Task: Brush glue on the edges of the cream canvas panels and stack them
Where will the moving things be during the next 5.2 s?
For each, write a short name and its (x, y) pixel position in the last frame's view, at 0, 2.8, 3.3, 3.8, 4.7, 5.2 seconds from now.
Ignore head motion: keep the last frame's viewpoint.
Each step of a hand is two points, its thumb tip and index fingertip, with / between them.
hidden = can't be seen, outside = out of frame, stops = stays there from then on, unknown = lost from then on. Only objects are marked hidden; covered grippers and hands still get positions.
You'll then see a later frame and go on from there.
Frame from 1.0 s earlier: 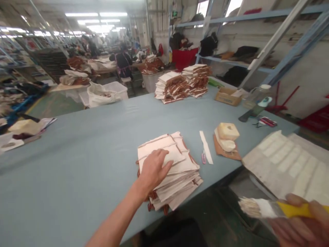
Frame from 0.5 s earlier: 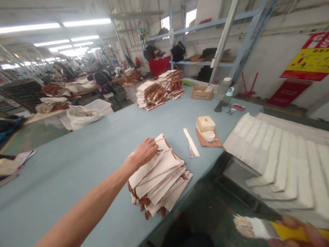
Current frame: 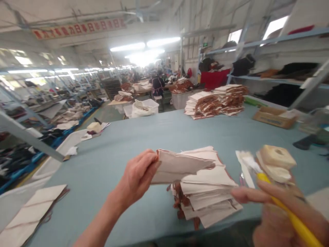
yellow-handled glue brush: (272, 193) hidden (184, 206) (179, 206) (170, 169) (167, 169)
cream canvas panel with brown seams: (180, 167) (151, 215) (148, 198) (152, 195) (155, 206) (139, 205)
left hand: (158, 163)/(159, 170) (145, 190)/(157, 195) (149, 208)/(150, 225) (150, 210)/(154, 222) (157, 235)/outside (129, 201)/(140, 206)

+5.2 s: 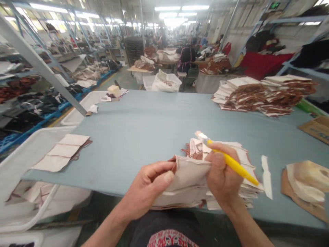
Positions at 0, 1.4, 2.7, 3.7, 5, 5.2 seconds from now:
yellow-handled glue brush: (222, 156) (201, 219) (227, 160) (208, 209) (219, 168) (212, 165)
cream canvas panel with brown seams: (182, 182) (172, 177) (193, 193) (174, 182) (215, 220) (207, 218)
left hand: (173, 175)/(179, 182) (172, 192)/(183, 198) (186, 174)/(189, 182) (178, 187)/(182, 196) (189, 191)/(187, 192) (189, 185)/(184, 184)
right hand: (216, 154)/(207, 147) (203, 238)/(200, 238) (217, 156)/(208, 153) (209, 207)/(197, 210) (203, 162)/(198, 169) (205, 162)/(198, 158)

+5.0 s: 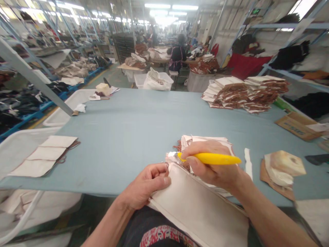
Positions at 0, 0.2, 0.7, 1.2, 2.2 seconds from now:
yellow-handled glue brush: (200, 158) (196, 157) (202, 132) (188, 140) (221, 182)
cream canvas panel with brown seams: (198, 206) (191, 204) (181, 177) (168, 177) (183, 177)
left hand: (175, 181)/(175, 184) (175, 176)/(173, 177) (148, 173)/(155, 166) (157, 178)/(157, 189) (176, 177)/(183, 181)
right hand: (186, 153)/(183, 161) (190, 155)/(184, 151) (194, 127)/(187, 136) (182, 138)/(178, 138) (222, 177)/(209, 181)

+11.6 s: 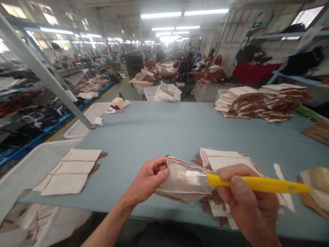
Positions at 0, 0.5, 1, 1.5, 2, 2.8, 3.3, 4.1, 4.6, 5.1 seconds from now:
yellow-handled glue brush: (234, 181) (230, 171) (284, 178) (248, 213) (248, 182) (281, 194) (265, 220) (233, 153) (236, 219) (241, 183)
cream canvas panel with brown seams: (182, 182) (191, 182) (205, 169) (199, 172) (187, 175) (197, 194) (208, 202) (214, 191) (187, 206) (195, 194)
left hand: (176, 170)/(180, 169) (191, 172)/(196, 174) (196, 180)/(206, 188) (197, 190)/(206, 195) (192, 199)/(202, 201) (187, 186)/(191, 182) (203, 191)/(203, 182) (195, 197)/(195, 199) (190, 194)/(191, 208) (191, 192)/(195, 203)
right hand: (232, 172)/(221, 178) (211, 164)/(206, 170) (274, 171)/(259, 175) (246, 209)/(244, 218) (238, 167)/(235, 184) (264, 184)/(251, 192) (242, 203)/(240, 209) (226, 148)/(217, 149) (224, 212)/(217, 217) (237, 173)/(225, 182)

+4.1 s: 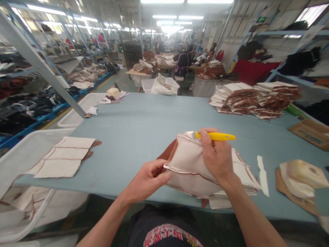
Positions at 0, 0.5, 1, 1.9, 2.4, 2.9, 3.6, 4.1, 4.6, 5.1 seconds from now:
yellow-handled glue brush: (210, 136) (200, 185) (211, 159) (199, 148) (221, 151) (205, 147) (206, 140) (193, 191) (221, 164) (199, 153)
cream canvas panel with brown seams: (190, 168) (167, 182) (175, 172) (187, 176) (186, 176) (191, 190) (192, 178) (170, 180) (189, 183) (191, 182)
left hand: (172, 173)/(174, 176) (171, 173)/(171, 184) (171, 170)/(174, 180) (179, 165)/(177, 168) (181, 163)/(177, 169) (183, 172)/(176, 179) (179, 181)/(175, 192) (175, 178)/(177, 188) (179, 170)/(171, 178) (182, 166)/(181, 171)
right hand: (204, 131)/(198, 134) (191, 180)/(186, 184) (209, 151)/(200, 160) (194, 146)/(190, 143) (216, 145)/(206, 149) (197, 145)/(192, 149) (205, 135)/(199, 139) (188, 184)/(185, 189) (215, 157)/(207, 162) (194, 150)/(189, 147)

